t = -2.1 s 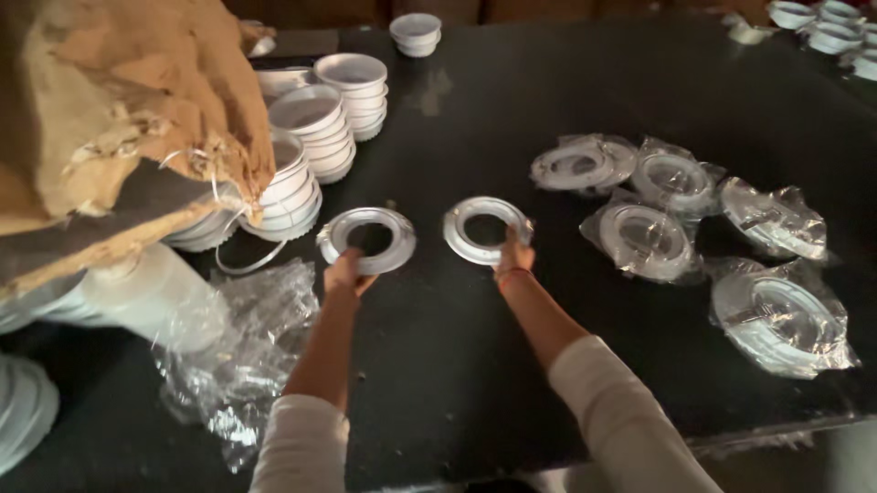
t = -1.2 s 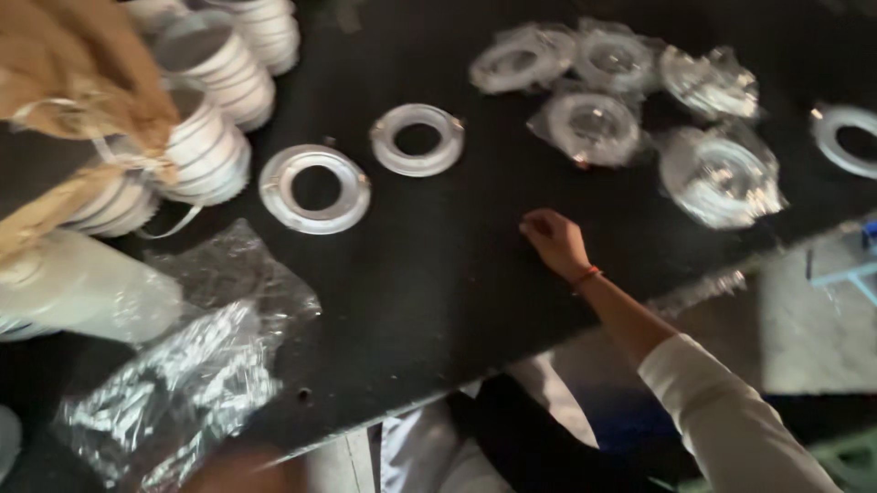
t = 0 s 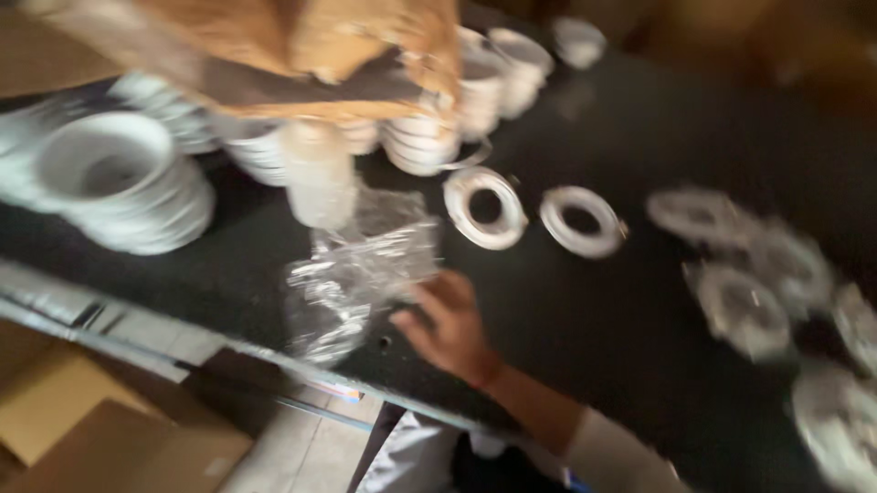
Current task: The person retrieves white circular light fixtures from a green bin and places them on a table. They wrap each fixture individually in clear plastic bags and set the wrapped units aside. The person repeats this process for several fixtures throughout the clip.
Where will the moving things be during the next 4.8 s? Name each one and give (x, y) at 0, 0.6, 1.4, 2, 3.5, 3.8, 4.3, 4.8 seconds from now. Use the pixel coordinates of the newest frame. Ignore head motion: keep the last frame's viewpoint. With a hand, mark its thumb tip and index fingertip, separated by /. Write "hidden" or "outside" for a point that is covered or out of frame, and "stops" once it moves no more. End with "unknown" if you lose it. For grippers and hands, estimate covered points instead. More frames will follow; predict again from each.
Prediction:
white ring light fixture: (581, 220) (581, 220) (581, 220) (581, 220) (623, 399) (570, 416) (560, 377) (542, 341)
clear plastic bag: (367, 274) (503, 290) (543, 307) (510, 337) (485, 304) (497, 315) (539, 311) (529, 314)
left hand: (393, 301)/(360, 277) (523, 347)/(517, 332) (599, 408)/(603, 368) (490, 326)/(483, 287) (532, 332)/(539, 322) (547, 356)/(554, 345) (574, 380)/(583, 363) (589, 384)/(595, 363)
right hand: (399, 319)/(404, 292) (486, 376)/(486, 339) (519, 304)/(536, 275) (529, 407)/(549, 362) (622, 490)/(614, 437) outside/(558, 448) (538, 438)/(546, 393) (537, 406)/(538, 379)

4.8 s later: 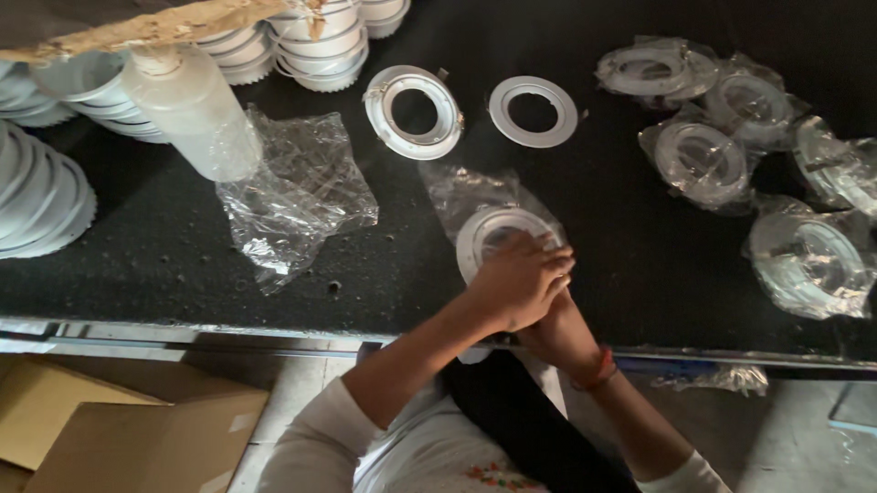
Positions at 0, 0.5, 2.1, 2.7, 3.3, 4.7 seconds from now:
white ring light fixture: (507, 252) (487, 247) (506, 221) (504, 242) (496, 243) (495, 245)
clear plastic bag: (493, 226) (481, 234) (510, 213) (509, 243) (501, 245) (499, 252)
left hand: (561, 282)/(565, 260) (550, 290)/(558, 278) (488, 274)/(483, 236) (462, 307)/(466, 278) (477, 308)/(449, 269) (449, 308)/(445, 291)
right hand: (515, 313)/(512, 288) (500, 315)/(500, 289) (518, 297)/(524, 265) (513, 282)/(509, 271) (514, 321)/(530, 299) (523, 365)/(528, 346)

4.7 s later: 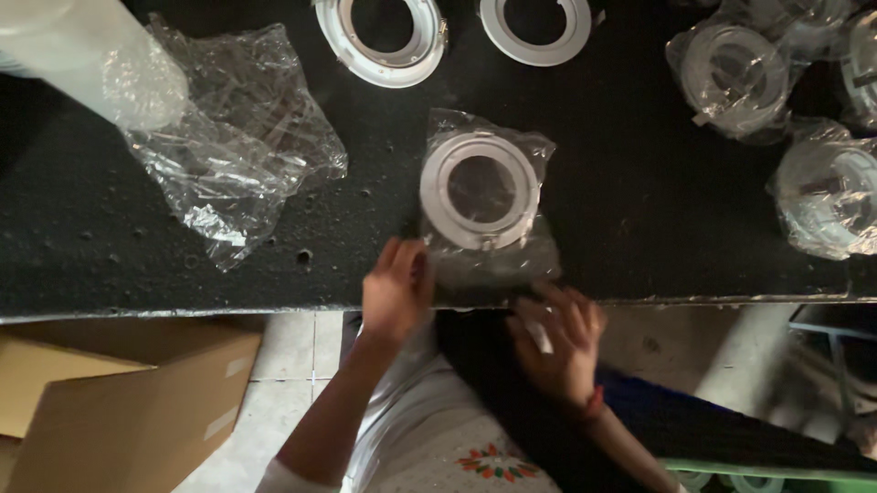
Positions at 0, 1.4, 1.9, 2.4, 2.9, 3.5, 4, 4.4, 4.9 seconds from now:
white ring light fixture: (480, 189) (450, 215) (454, 199) (474, 193) (531, 222) (498, 247) (521, 257) (506, 162) (492, 198)
clear plastic bag: (485, 197) (449, 220) (447, 204) (474, 193) (533, 217) (498, 247) (521, 257) (510, 161) (496, 206)
left hand: (432, 262)/(426, 244) (397, 284)/(390, 301) (379, 283)/(392, 270) (447, 259)/(454, 211) (546, 245)/(540, 147) (492, 251)/(508, 213) (511, 274)/(535, 193) (464, 212)/(486, 197) (450, 256)/(448, 229)
right hand: (512, 319)/(518, 301) (434, 275)/(441, 250) (464, 330)/(484, 284) (499, 257)/(506, 218) (552, 192)/(550, 172) (539, 273)/(542, 266) (559, 225)/(548, 215) (561, 208)/(558, 195) (497, 338)/(476, 316)

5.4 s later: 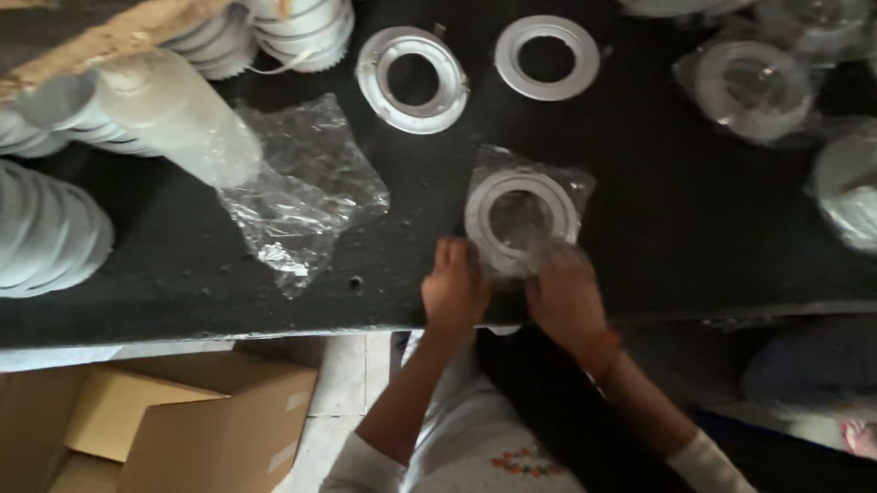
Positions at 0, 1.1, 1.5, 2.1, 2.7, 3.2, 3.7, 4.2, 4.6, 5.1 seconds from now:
white ring light fixture: (521, 220) (540, 252) (522, 237) (488, 226) (556, 241) (523, 255) (516, 254) (536, 252) (524, 258) (521, 251)
clear plastic bag: (526, 219) (541, 251) (523, 237) (491, 233) (563, 242) (526, 254) (517, 254) (541, 251) (528, 258) (524, 251)
left hand: (488, 271)/(477, 252) (494, 308)/(486, 306) (474, 295)/(470, 299) (437, 324)/(448, 305) (557, 258)/(574, 197) (537, 277)/(530, 222) (503, 270)/(523, 231) (488, 247)/(524, 207) (518, 271)/(508, 200) (506, 269)/(504, 216)
right hand: (530, 283)/(538, 252) (525, 317)/(526, 291) (509, 286)/(510, 252) (583, 313)/(591, 288) (565, 245)/(561, 225) (568, 248)/(547, 237) (536, 282)/(543, 268) (535, 258)/(537, 226) (538, 245)/(539, 227) (565, 273)/(547, 260)

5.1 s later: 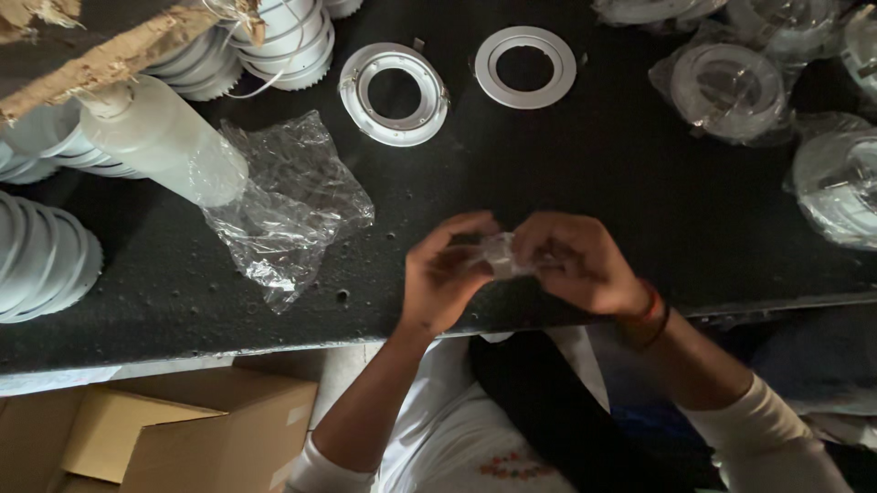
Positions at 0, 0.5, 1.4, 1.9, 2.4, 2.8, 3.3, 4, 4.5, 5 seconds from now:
white ring light fixture: (504, 255) (479, 252) (503, 239) (518, 258) (649, 105) (577, 66) stops
clear plastic bag: (504, 255) (479, 249) (506, 237) (520, 257) (646, 106) (577, 58) stops
clear plastic bag: (274, 233) (274, 233) (274, 233) (274, 233) (274, 233) (274, 233) (270, 222) (499, 151) (452, 203) (467, 221)
clear plastic bag: (295, 188) (295, 188) (295, 188) (295, 188) (295, 188) (295, 188) (293, 187) (439, 313) (292, 267) (292, 267)
left hand: (493, 274)/(488, 221) (468, 265)/(458, 250) (481, 261)/(471, 206) (503, 285)/(494, 217) (431, 269)/(425, 257) (443, 268)/(435, 257) (345, 235)/(311, 203) (478, 315)/(435, 230) (461, 278)/(426, 210) (458, 270)/(470, 252)
right hand: (550, 276)/(531, 264) (496, 257)/(493, 231) (505, 270)/(506, 186) (525, 276)/(519, 233) (670, 116)/(705, 104) (588, 85)/(600, 82) (576, 146)/(577, 142) (511, 167)/(507, 161) (511, 188)/(503, 196) (513, 172)/(510, 142)

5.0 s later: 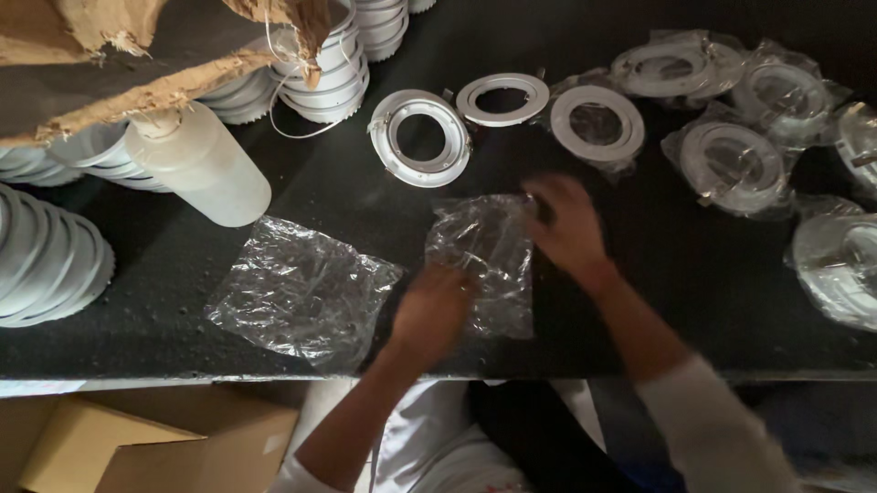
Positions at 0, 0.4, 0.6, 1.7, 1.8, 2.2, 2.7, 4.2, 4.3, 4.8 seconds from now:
white ring light fixture: (421, 137) (422, 139) (444, 135) (557, 346) (559, 339) (558, 306) (571, 285) (512, 289) (512, 290) (512, 277)
clear plastic bag: (481, 264) (474, 263) (474, 260) (506, 248) (512, 246) (582, 271) (587, 264) (518, 293) (518, 293) (514, 281)
left hand: (463, 309)/(476, 292) (467, 316)/(486, 282) (481, 302)/(496, 274) (552, 300)/(554, 285) (561, 303)/(565, 286) (567, 312)/(581, 286) (526, 285)/(529, 273) (462, 335)/(464, 317) (462, 339)/(466, 322) (462, 344)/(457, 335)
right hand: (524, 219)/(524, 190) (456, 187)/(444, 166) (464, 201)/(458, 171) (555, 419)/(545, 381) (550, 409)/(541, 371) (538, 368)/(537, 339) (552, 350)/(556, 318) (496, 378)/(514, 326) (504, 367)/(511, 329) (505, 320)/(502, 292)

